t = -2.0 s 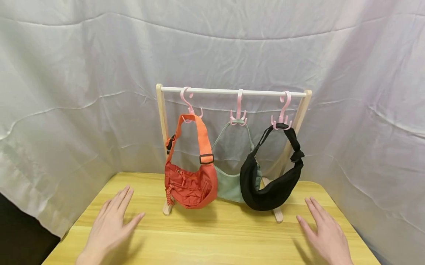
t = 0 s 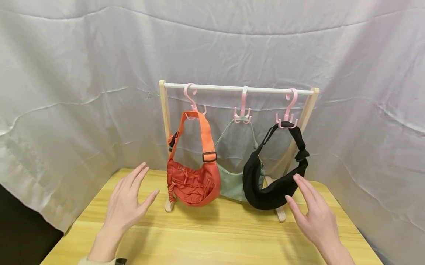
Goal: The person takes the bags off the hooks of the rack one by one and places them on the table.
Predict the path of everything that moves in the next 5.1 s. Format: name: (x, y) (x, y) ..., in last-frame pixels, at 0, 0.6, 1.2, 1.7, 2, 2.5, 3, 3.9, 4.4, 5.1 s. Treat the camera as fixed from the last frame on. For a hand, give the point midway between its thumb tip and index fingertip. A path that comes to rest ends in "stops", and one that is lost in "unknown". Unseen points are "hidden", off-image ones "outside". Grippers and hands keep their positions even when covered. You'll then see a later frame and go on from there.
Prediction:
left hand: (155, 178) (160, 168) (168, 163) (173, 156) (175, 152) (179, 145) (183, 137) (193, 127) (194, 115) (193, 98)
right hand: (292, 186) (280, 175) (267, 166) (255, 159) (249, 155) (239, 148) (230, 141) (213, 132) (207, 129) (202, 123)

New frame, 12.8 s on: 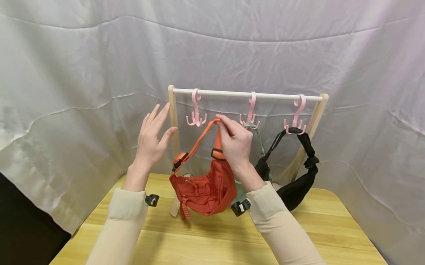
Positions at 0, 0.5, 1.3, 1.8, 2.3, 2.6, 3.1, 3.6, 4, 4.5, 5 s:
red-orange shoulder bag with orange strap: (205, 193) (205, 195) (206, 195) (207, 195) (207, 195) (207, 197) (209, 199) (209, 200) (209, 201) (208, 202) (204, 205)
left hand: (174, 116) (167, 134) (169, 159) (176, 174) (179, 179) (179, 179) (180, 182) (176, 180) (173, 179) (169, 178) (167, 176)
right hand: (217, 118) (220, 120) (223, 122) (223, 124) (222, 125) (224, 125) (230, 129) (241, 138) (241, 151) (241, 164) (237, 179)

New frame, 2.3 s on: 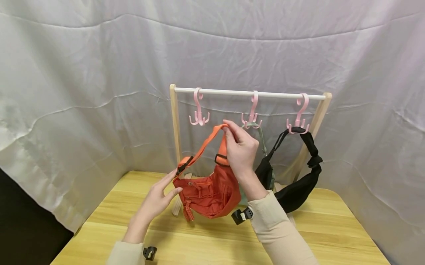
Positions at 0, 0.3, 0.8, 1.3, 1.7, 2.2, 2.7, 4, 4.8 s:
red-orange shoulder bag with orange strap: (209, 195) (209, 197) (212, 199) (211, 200) (211, 201) (210, 202) (206, 205) (199, 205) (199, 204)
left hand: (181, 179) (181, 179) (182, 182) (178, 180) (175, 179) (171, 177) (169, 176) (165, 174) (162, 172)
right hand: (225, 124) (226, 125) (233, 128) (243, 137) (243, 151) (243, 164) (239, 179) (237, 199) (234, 204)

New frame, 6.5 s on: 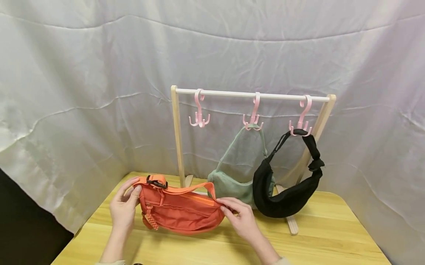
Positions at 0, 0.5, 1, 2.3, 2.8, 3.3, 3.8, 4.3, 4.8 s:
red-orange shoulder bag with orange strap: (181, 211) (169, 213) (159, 212) (144, 205) (144, 206) (143, 209) (143, 214) (142, 216) (142, 217)
left hand: (141, 183) (130, 182) (120, 182) (114, 173) (114, 179) (115, 183) (116, 188) (113, 189) (112, 188)
right hand: (220, 204) (206, 205) (194, 204) (178, 197) (177, 195) (175, 200) (174, 202) (175, 201) (177, 199)

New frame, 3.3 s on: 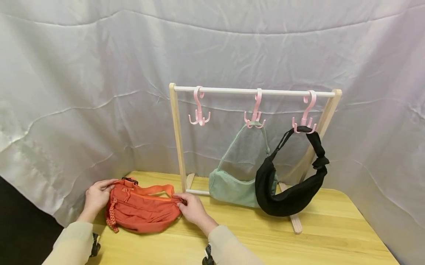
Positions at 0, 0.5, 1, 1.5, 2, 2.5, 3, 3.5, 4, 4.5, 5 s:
left hand: (116, 183) (117, 188) (114, 189) (113, 188) (115, 188) (125, 186) (141, 182) (159, 178) (175, 170) (193, 166) (211, 162)
right hand: (177, 199) (175, 201) (177, 200) (178, 199) (179, 194) (183, 194) (193, 191) (206, 188) (219, 184) (230, 183) (245, 181)

